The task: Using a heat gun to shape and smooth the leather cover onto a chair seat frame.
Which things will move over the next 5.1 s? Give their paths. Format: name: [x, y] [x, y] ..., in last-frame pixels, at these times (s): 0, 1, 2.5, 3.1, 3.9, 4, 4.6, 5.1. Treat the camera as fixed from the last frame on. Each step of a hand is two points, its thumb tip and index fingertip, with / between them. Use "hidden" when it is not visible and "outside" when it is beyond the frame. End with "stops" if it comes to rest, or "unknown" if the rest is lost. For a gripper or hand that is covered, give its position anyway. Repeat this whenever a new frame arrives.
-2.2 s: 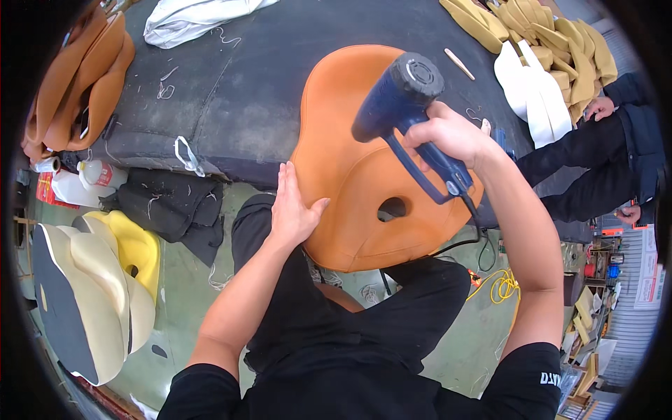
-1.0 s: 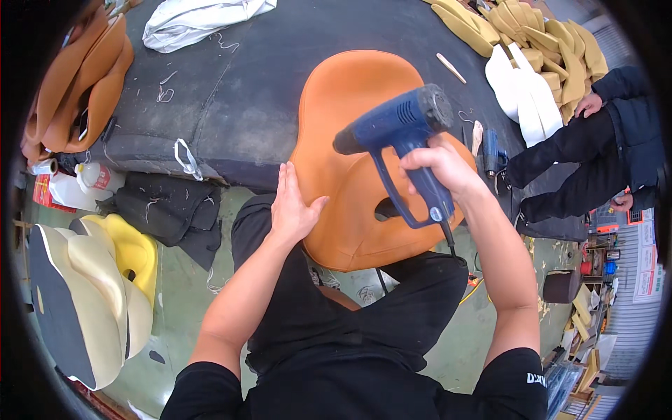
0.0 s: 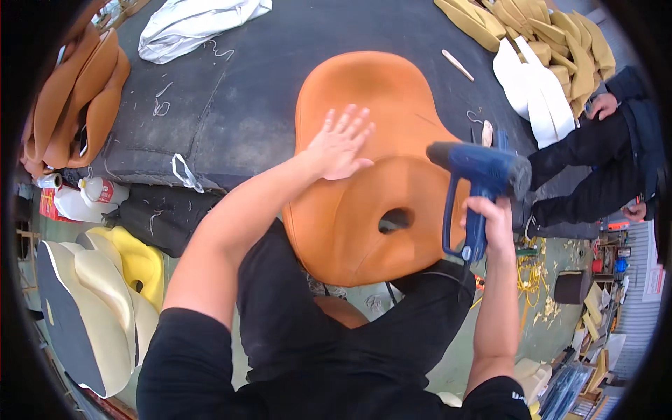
blue heat gun: [483, 173] [477, 169] [497, 175] [501, 172] [505, 179] [506, 180] [503, 177] [511, 183]
right hand: [471, 199]/[470, 190] [465, 199]/[461, 180] [484, 208]/[481, 184] [490, 209]/[490, 180] [488, 213]/[486, 184] [490, 213]/[487, 185] [490, 210]/[486, 184] [497, 213]/[490, 187]

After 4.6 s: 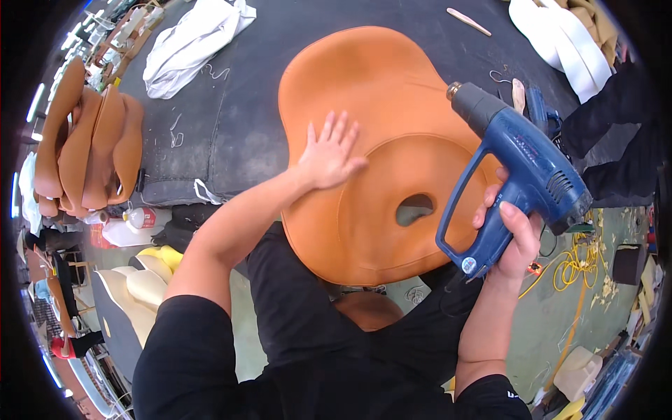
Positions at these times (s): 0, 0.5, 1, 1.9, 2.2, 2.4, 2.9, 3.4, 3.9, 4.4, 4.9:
blue heat gun: [525, 157] [535, 166] [489, 177] [411, 179] [488, 168] [530, 185] [502, 200] [490, 209] [571, 200] [563, 198] [546, 202]
orange leather chair seat: [386, 147] [388, 148] [383, 154] [374, 141] [389, 160] [395, 151] [397, 154] [400, 151] stops
left hand: [364, 165]/[357, 129] [349, 241]/[362, 197] [313, 205]/[307, 168] [304, 216]/[296, 185] [354, 214]/[357, 170] [296, 226]/[285, 191] [306, 199]/[291, 168] [336, 216]/[326, 169] [383, 177]/[384, 131] [342, 206]/[331, 157] [305, 172]/[299, 162]
right hand: [507, 207]/[505, 168] [516, 211]/[510, 173] [470, 237]/[464, 197] [401, 224]/[400, 213] [461, 205]/[460, 199] [502, 219]/[499, 207] [470, 249]/[475, 213] [469, 253]/[474, 216] [550, 239]/[549, 205] [549, 232]/[542, 207] [517, 243]/[516, 208]

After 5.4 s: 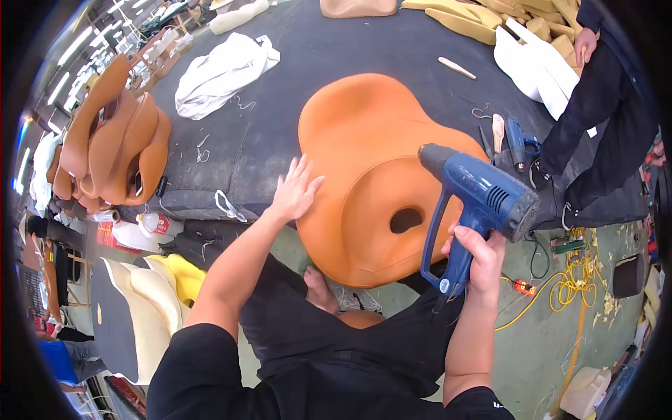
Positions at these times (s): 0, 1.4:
left hand: [322, 181]/[312, 166] [365, 193]/[376, 166]
right hand: [460, 226]/[464, 203] [475, 220]/[476, 200]

